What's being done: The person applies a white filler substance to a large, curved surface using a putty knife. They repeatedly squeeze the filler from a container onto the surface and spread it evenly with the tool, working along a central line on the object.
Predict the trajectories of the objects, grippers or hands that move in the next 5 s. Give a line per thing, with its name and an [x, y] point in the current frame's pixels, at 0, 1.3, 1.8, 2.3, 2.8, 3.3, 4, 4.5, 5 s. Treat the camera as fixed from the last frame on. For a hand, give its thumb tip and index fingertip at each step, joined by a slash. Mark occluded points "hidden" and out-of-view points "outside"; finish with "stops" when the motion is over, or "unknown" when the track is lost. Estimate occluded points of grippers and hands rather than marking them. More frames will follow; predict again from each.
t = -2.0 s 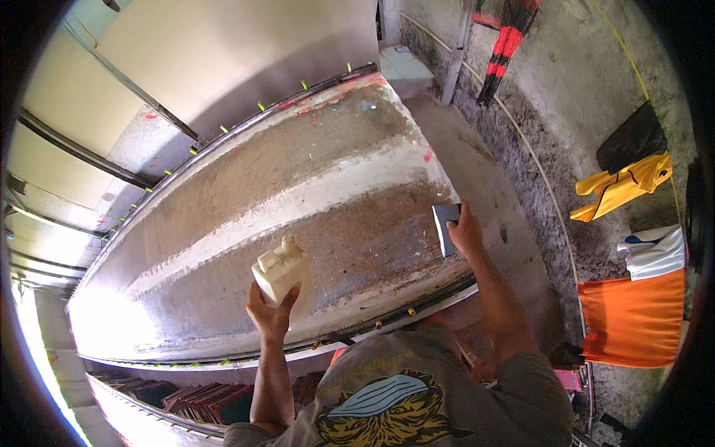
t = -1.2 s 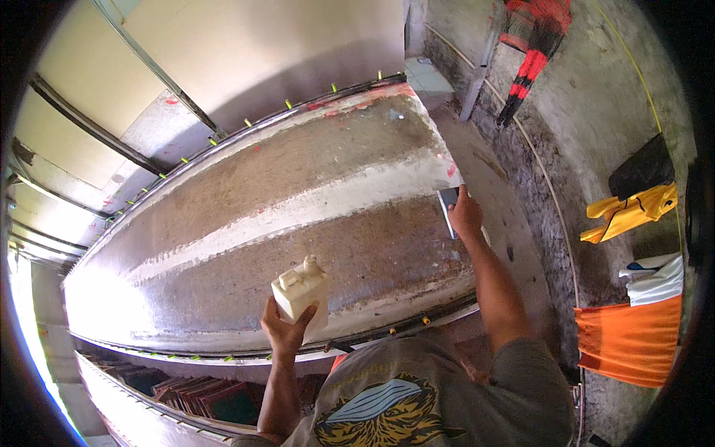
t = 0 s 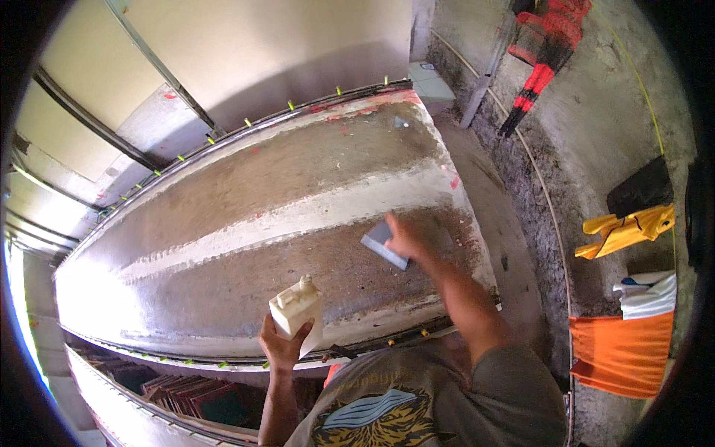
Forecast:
cream plastic jug: [297, 313] [351, 281] [359, 252] [375, 239] [311, 296] [271, 313] [251, 333] [243, 334] [235, 347]
dark gray flat putty scraper: [385, 244] [424, 233] [466, 242] [459, 243] [391, 231] [338, 247] [378, 234] [383, 221] [312, 279]
left hand: [310, 322]/[287, 309] [359, 299]/[330, 278] [358, 269]/[341, 251] [376, 257]/[354, 233] [325, 307]/[299, 293] [282, 324]/[261, 312] [261, 342]/[244, 328] [250, 344]/[236, 329] [245, 358]/[229, 342]
right hand: [388, 242]/[388, 216] [412, 244]/[417, 231] [466, 253]/[474, 243] [459, 255]/[467, 244] [377, 237]/[386, 224] [341, 247]/[357, 233] [380, 242]/[383, 229] [371, 215]/[381, 206] [303, 288]/[304, 273]

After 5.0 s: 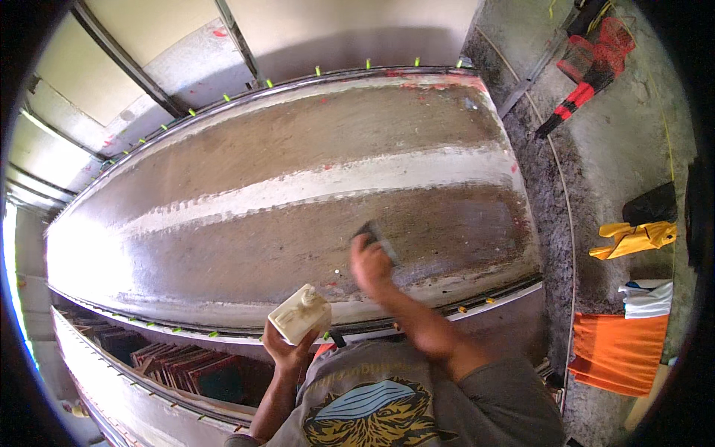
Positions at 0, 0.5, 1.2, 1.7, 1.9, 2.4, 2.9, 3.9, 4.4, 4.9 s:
cream plastic jug: [301, 315] [278, 321] [298, 317] [350, 315] [387, 306] [419, 288] [412, 289] [417, 275] [419, 268] [433, 275]
dark gray flat putty scraper: [377, 241] [336, 262] [334, 255] [405, 233] [460, 219] [475, 253] [473, 258] [490, 220] [492, 232] [482, 206]
left hand: [315, 328]/[290, 310] [293, 335]/[267, 315] [315, 330]/[287, 309] [366, 328]/[337, 312] [401, 317]/[371, 302] [423, 303]/[393, 279] [416, 301]/[388, 279] [428, 279]/[400, 261] [424, 275]/[398, 259] [441, 285]/[414, 267]
right hand: [365, 250]/[369, 234] [344, 260]/[358, 245] [341, 253]/[354, 242] [413, 231]/[425, 217] [454, 218]/[462, 206] [483, 252]/[479, 234] [482, 255]/[474, 238] [498, 221]/[496, 210] [490, 240]/[485, 225] [493, 215]/[482, 214]

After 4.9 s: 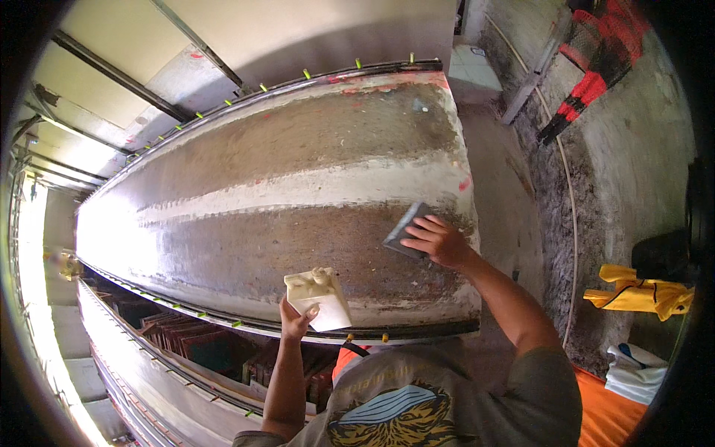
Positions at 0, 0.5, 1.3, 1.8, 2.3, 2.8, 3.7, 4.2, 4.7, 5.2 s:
cream plastic jug: [317, 297] [323, 307] [304, 313] [300, 312] [335, 317] [353, 336] [351, 325] [339, 310] [318, 308] [309, 315]
dark gray flat putty scraper: [410, 230] [394, 216] [400, 227] [453, 229] [459, 228] [394, 224] [455, 250] [452, 286] [462, 285] [468, 263]
left hand: [315, 309]/[304, 285] [323, 321]/[311, 293] [302, 324]/[298, 299] [298, 323]/[296, 297] [336, 330]/[325, 300] [360, 352]/[337, 325] [352, 340]/[335, 308] [334, 328]/[329, 289] [314, 323]/[312, 288] [308, 329]/[302, 297]
right hand: [425, 242]/[406, 240] [416, 223]/[394, 225] [400, 241]/[396, 218] [448, 245]/[439, 226] [461, 249]/[451, 230] [409, 232]/[394, 227] [463, 251]/[470, 253] [452, 284]/[461, 284] [456, 285]/[465, 282] [461, 263]/[472, 257]

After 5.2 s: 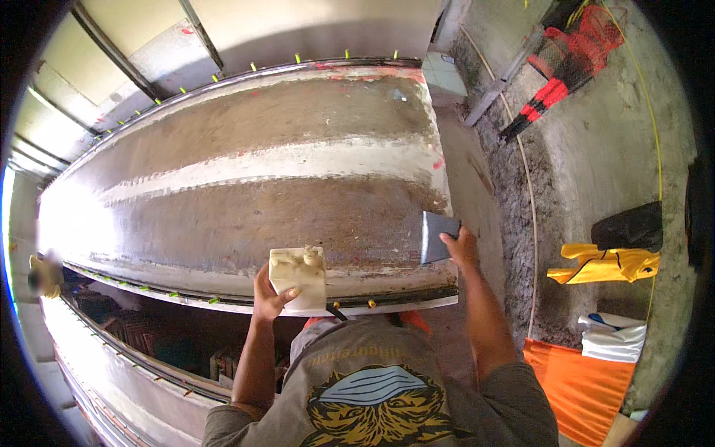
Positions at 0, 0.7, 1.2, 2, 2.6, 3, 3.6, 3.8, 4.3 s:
cream plastic jug: [298, 278] [331, 295] [344, 313] [327, 295] [317, 309] [349, 330] [414, 347] [419, 343] [427, 342]
dark gray flat putty scraper: [439, 237] [404, 198] [356, 203] [444, 201] [394, 210] [385, 177] [393, 206] [408, 234] [406, 200]
left hand: [299, 291]/[289, 261] [337, 307]/[315, 284] [354, 322]/[325, 303] [333, 309]/[313, 284] [325, 320]/[304, 299] [362, 338]/[332, 326] [429, 349]/[392, 349] [435, 344]/[397, 346] [443, 343]/[406, 343]
right hand: [433, 236]/[443, 232] [408, 201]/[408, 177] [361, 203]/[359, 175] [435, 206]/[446, 193] [401, 214]/[394, 186] [382, 186]/[379, 164] [394, 208]/[387, 185] [407, 229]/[402, 206] [415, 202]/[401, 204]

